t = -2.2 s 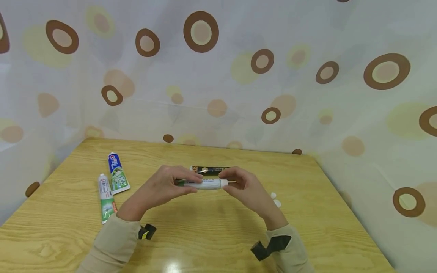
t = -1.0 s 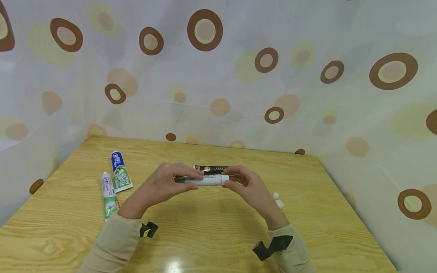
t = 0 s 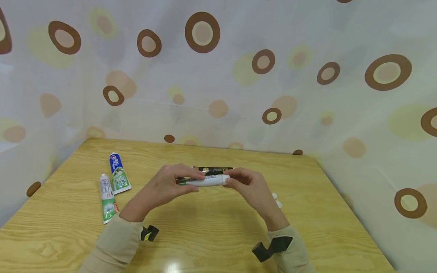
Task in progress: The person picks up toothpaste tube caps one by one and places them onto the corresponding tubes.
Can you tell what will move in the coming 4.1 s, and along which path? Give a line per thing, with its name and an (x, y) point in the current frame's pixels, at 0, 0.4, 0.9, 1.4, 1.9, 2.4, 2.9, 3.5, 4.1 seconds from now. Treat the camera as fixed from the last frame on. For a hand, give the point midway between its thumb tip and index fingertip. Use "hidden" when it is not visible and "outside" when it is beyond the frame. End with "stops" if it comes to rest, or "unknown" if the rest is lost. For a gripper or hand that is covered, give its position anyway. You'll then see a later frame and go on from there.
green and white toothpaste tube: (201, 180) (201, 181) (202, 180) (202, 178) (205, 175) (206, 179) (206, 183) (204, 189) (203, 190)
white toothpaste cap: (226, 179) (226, 179) (227, 178) (229, 176) (233, 174) (233, 177) (232, 183) (230, 188) (228, 189)
right hand: (229, 176) (229, 176) (230, 174) (233, 172) (236, 171) (237, 175) (235, 180) (232, 185) (231, 186)

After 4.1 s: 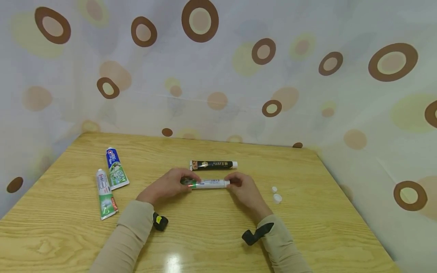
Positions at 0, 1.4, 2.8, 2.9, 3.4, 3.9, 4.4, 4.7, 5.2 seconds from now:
blue and green Crest toothpaste tube: (116, 168) (116, 168) (122, 164) (122, 164) (127, 167) (135, 169) (136, 167) (137, 164) (140, 158)
left hand: (203, 184) (154, 151) (135, 166) (136, 165) (138, 165) (143, 164) (145, 161) (148, 158) (149, 155)
right hand: (230, 181) (270, 163) (277, 185) stops

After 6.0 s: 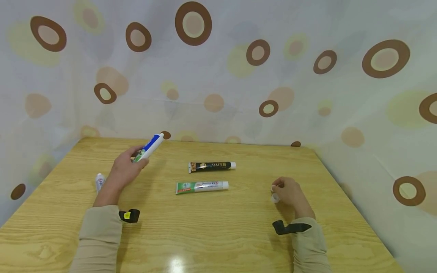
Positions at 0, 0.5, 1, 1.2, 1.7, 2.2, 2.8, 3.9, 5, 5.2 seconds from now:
blue and green Crest toothpaste tube: (145, 153) (151, 151) (157, 153) (159, 153) (165, 156) (174, 161) (183, 167) (194, 174) stops
small white toothpaste cap: (273, 187) (273, 185) (273, 182) (273, 180) (269, 175) (263, 171) (251, 165) (225, 173) stops
left hand: (154, 151) (164, 150) (169, 152) (171, 153) (176, 156) (184, 162) (191, 169) (201, 176) stops
right hand: (276, 185) (276, 184) (276, 179) (276, 178) (271, 171) (264, 169) (254, 165) (231, 170) stops

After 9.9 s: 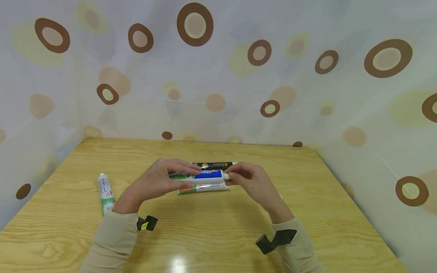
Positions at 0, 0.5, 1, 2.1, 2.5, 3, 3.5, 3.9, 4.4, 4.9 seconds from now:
blue and green Crest toothpaste tube: (196, 177) (197, 178) (197, 177) (197, 179) (197, 178) (199, 178) (200, 180) (203, 181) (204, 186) (205, 191)
small white toothpaste cap: (226, 177) (227, 177) (227, 177) (226, 178) (227, 177) (227, 178) (230, 179) (232, 179) (233, 183) (235, 190)
left hand: (203, 178) (203, 179) (204, 179) (203, 179) (203, 179) (205, 180) (206, 182) (206, 182) (204, 186) (206, 194)
right hand: (232, 173) (232, 172) (232, 173) (231, 174) (232, 174) (233, 174) (234, 175) (237, 176) (238, 180) (238, 186)

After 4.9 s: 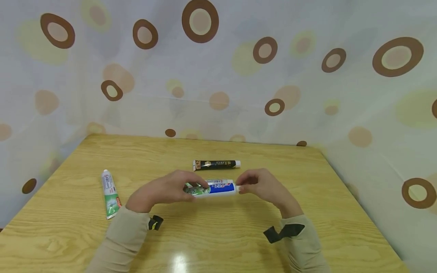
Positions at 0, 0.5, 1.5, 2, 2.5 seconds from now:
blue and green Crest toothpaste tube: (208, 190) (210, 197) (208, 204) stops
small white toothpaste cap: (238, 189) (239, 195) (238, 203) stops
left hand: (209, 192) (212, 198) (211, 203) (205, 192) (181, 170)
right hand: (241, 185) (243, 190) (238, 196) (247, 183) (268, 173)

